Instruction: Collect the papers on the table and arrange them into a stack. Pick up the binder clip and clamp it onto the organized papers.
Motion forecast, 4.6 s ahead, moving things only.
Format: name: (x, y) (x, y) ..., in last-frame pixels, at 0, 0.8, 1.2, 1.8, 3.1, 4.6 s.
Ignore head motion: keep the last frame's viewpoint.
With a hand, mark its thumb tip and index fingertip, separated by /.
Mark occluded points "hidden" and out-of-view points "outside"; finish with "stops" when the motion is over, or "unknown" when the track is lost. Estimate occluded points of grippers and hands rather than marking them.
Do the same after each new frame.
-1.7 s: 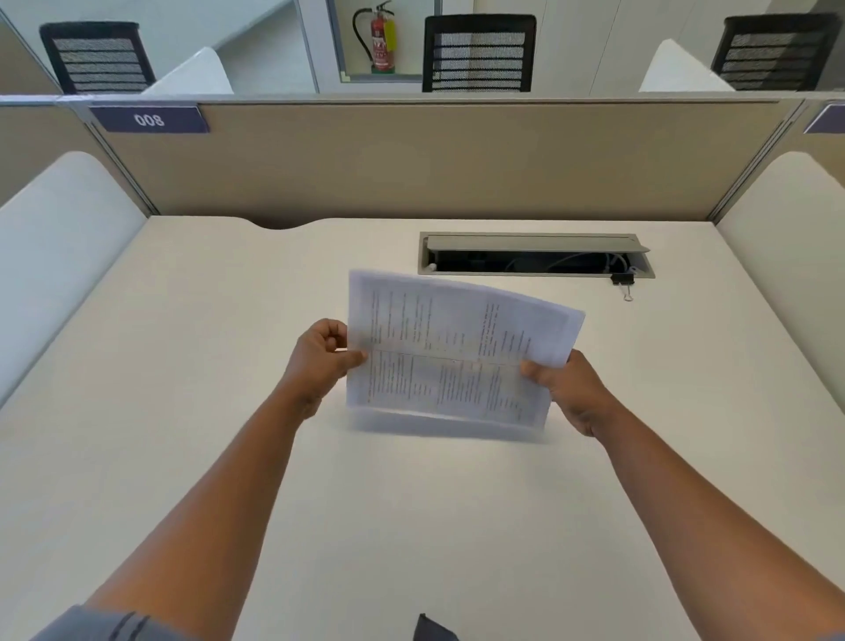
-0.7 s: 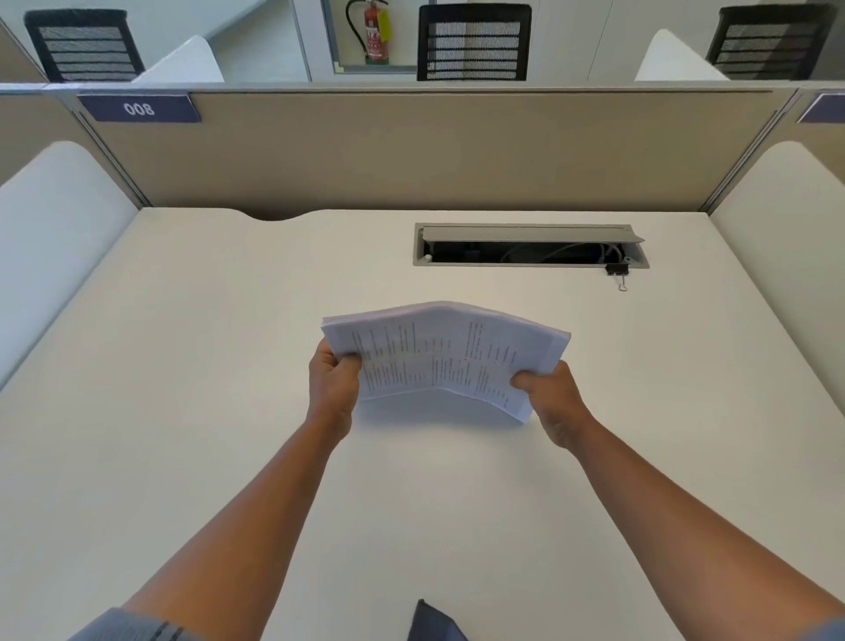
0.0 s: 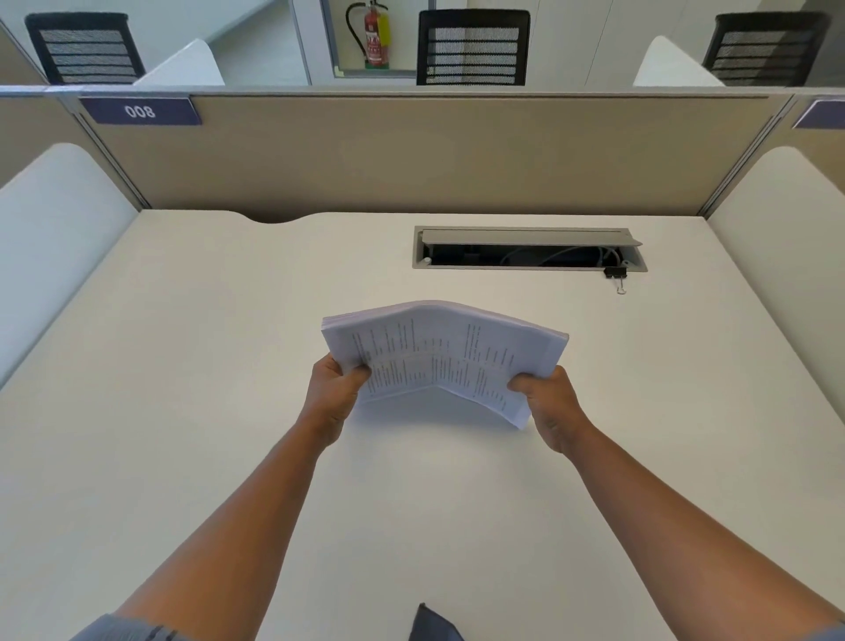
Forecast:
stack of printed papers: (442, 353) (436, 366) (437, 392) (447, 364) (433, 382) (444, 397)
left hand: (368, 373)/(376, 353) (363, 336)/(371, 338) (398, 318)/(405, 321) (397, 326)/(386, 317) (392, 351)/(376, 340) (606, 280)/(600, 261)
right hand: (507, 387)/(501, 364) (519, 360)/(533, 331) (474, 348)/(467, 346) (486, 340)/(482, 336) (472, 359)/(491, 337) (618, 289)/(630, 287)

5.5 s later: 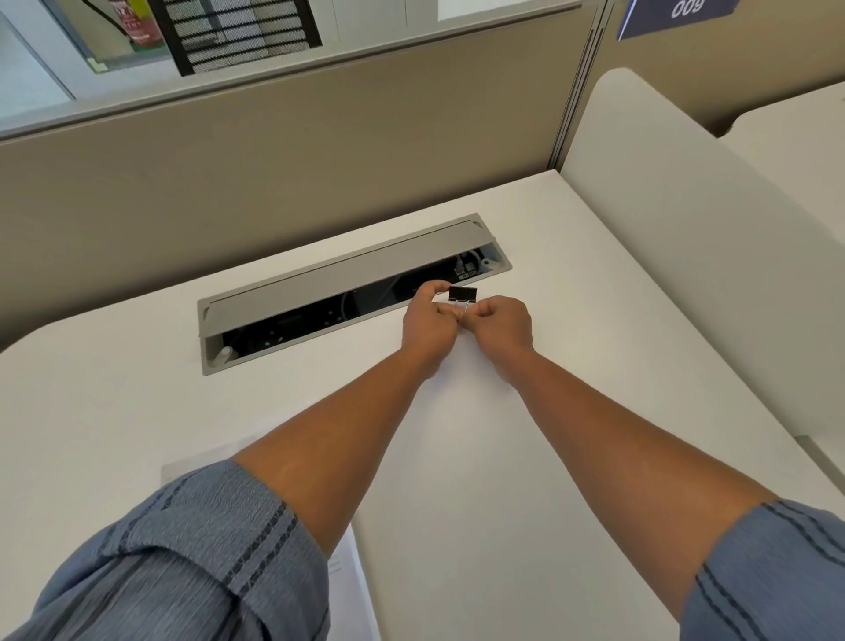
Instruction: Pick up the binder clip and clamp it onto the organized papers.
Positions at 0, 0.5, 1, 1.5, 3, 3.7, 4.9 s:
black binder clip: (462, 295) (352, 364) (197, 549) outside (230, 631) (207, 607) (181, 511)
left hand: (449, 317)/(450, 289) (355, 391)/(339, 366) (219, 599)/(210, 574) outside outside (193, 613)/(190, 598) (185, 515)/(183, 491)
right hand: (459, 316)/(464, 322) (370, 401)/(364, 402) (228, 588)/(235, 575) outside outside/(255, 635) (223, 583)/(237, 582) (168, 502)/(189, 486)

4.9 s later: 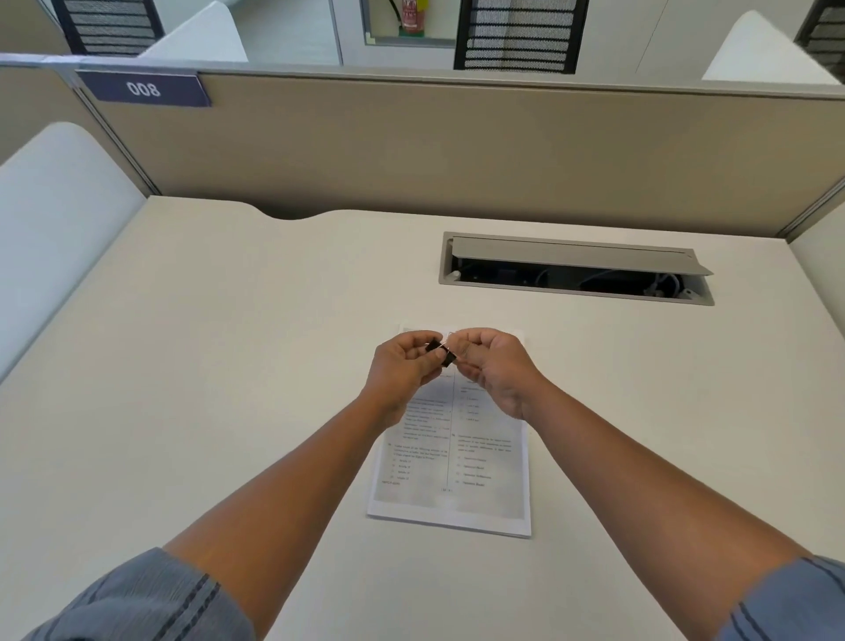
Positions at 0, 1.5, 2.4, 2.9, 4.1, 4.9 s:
black binder clip: (441, 352) (439, 340) (446, 334) (428, 308) (418, 321) (419, 322)
left hand: (444, 355)/(441, 342) (415, 348)/(394, 339) (403, 331)/(412, 349) (408, 336)/(419, 349) stops
right hand: (448, 339)/(448, 339) (442, 324)/(439, 328) (449, 319)/(445, 322) (431, 286)/(430, 293) (409, 299)/(413, 306) (415, 303)/(418, 307)

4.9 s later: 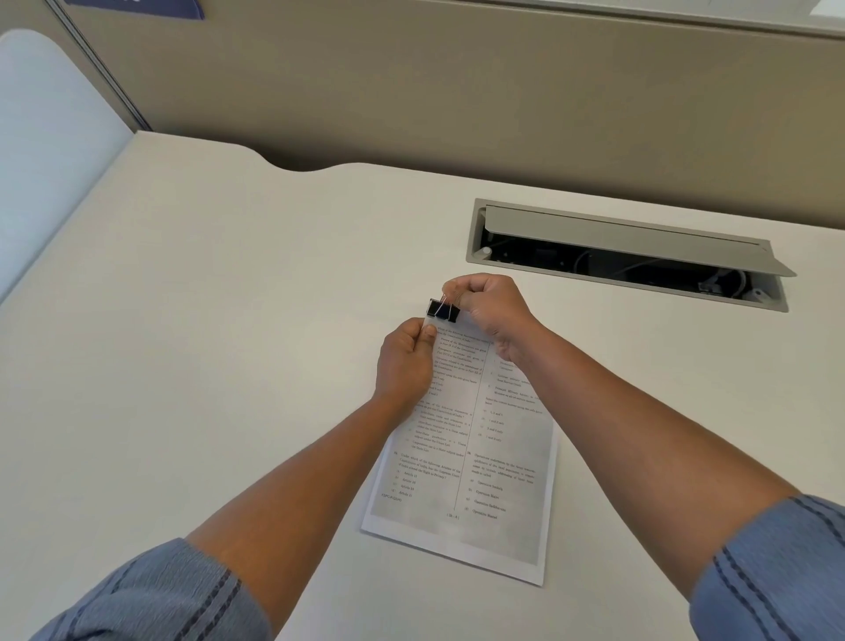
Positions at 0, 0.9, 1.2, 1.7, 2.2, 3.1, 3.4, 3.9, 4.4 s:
stack of printed papers: (473, 437) (475, 430) (468, 410) (470, 398) (449, 370) (400, 248) (400, 235) (409, 237) (409, 237)
black binder clip: (442, 311) (428, 306) (402, 286) (401, 274) (395, 233) (350, 139) (369, 139) (376, 155) (376, 156)
left hand: (430, 325)/(441, 340) (415, 326)/(432, 341) (394, 311)/(411, 319) (395, 352)/(411, 367) (380, 382)/(390, 370) (339, 306)/(344, 291) (334, 278)/(341, 268) (344, 272)/(345, 256) (346, 275)/(331, 259)
right hand: (439, 288)/(443, 293) (523, 337)/(597, 315) (503, 385)/(501, 374) (505, 367)/(505, 364) (495, 357)/(495, 346) (455, 293)/(449, 286) (448, 283)/(446, 266) (458, 277)/(458, 256) (464, 278)/(460, 283)

